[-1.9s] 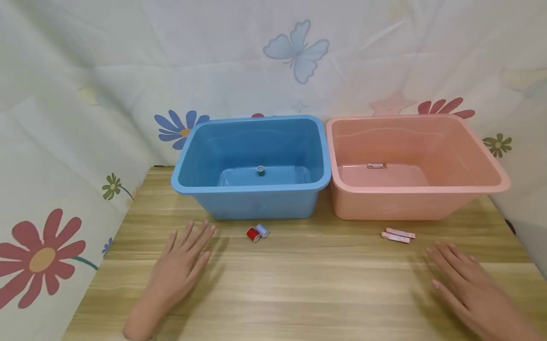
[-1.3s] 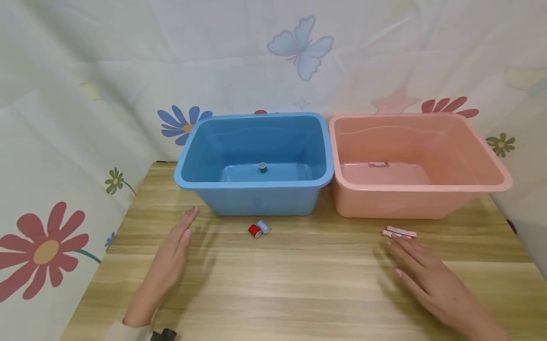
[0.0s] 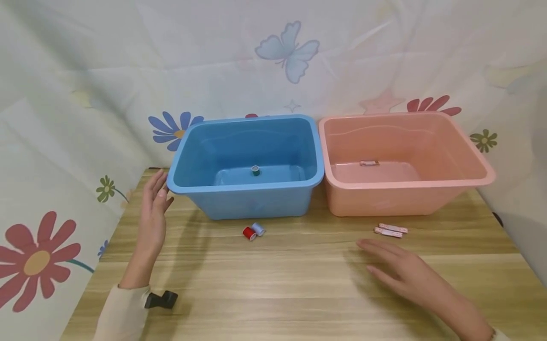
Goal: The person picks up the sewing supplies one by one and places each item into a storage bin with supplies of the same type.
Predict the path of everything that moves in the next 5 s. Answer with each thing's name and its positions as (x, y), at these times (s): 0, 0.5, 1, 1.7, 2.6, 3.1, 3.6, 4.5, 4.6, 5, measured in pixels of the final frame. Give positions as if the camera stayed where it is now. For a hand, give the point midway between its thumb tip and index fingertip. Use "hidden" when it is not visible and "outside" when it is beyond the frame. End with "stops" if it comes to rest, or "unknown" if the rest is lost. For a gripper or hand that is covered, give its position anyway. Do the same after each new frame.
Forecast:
left hand: (162, 178) (171, 176) (176, 175) stops
right hand: (355, 254) (338, 250) (318, 246) (294, 238) (272, 233) (259, 228) (253, 226) (254, 229) (254, 229) (262, 224)

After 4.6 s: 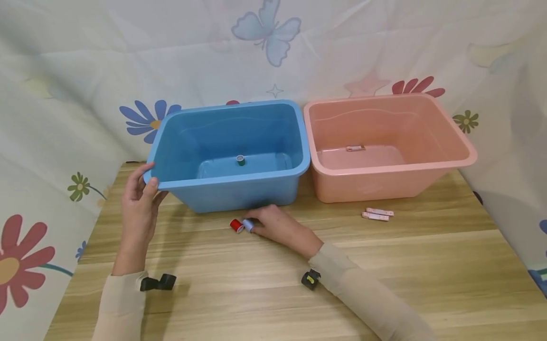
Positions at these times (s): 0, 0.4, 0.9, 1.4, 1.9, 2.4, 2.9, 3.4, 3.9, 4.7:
light blue thread spool: (248, 224) (255, 217) (262, 220) (268, 224) (270, 225) (270, 220) (264, 220) (273, 220) (265, 221) (267, 198)
right hand: (242, 222) (250, 216) (255, 219) (256, 226) (259, 226) (263, 220) (258, 221) (264, 222) (257, 223) (258, 200)

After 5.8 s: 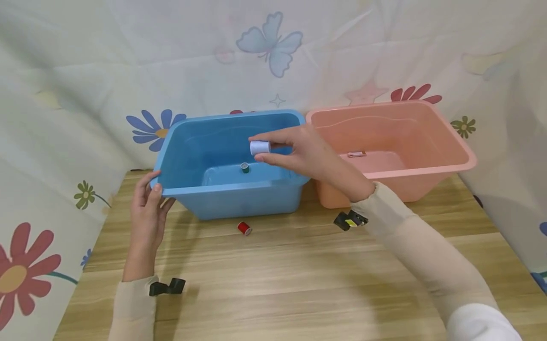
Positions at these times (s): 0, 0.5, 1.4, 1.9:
light blue thread spool: (260, 148) (254, 134) (242, 126) (241, 114)
right hand: (250, 152) (245, 138) (232, 129) (232, 120)

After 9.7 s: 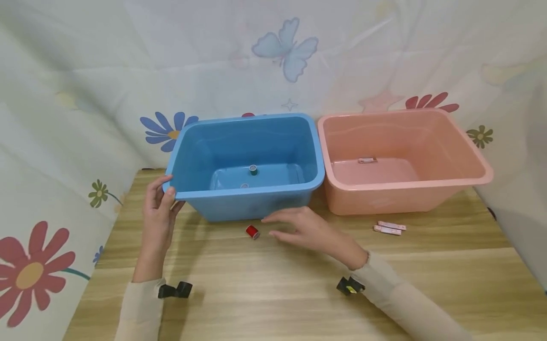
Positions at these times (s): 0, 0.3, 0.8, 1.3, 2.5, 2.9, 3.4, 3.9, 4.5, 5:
red thread spool: (253, 232) (253, 232) (253, 232) (251, 233) (254, 230) (257, 225) (260, 224) (263, 224) (274, 218) (277, 214)
right hand: (261, 227) (259, 228) (252, 228) (246, 235) (247, 228) (252, 224) (251, 224) (255, 223) (263, 218) (265, 214)

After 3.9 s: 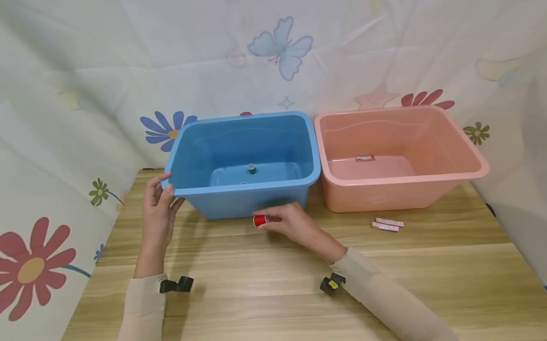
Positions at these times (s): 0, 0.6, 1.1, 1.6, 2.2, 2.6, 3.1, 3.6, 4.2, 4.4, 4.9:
red thread spool: (260, 220) (271, 214) (273, 210) (270, 211) (266, 205) (267, 198) (265, 190) stops
right hand: (252, 220) (261, 214) (262, 211) (260, 212) (257, 206) (258, 199) (256, 192) stops

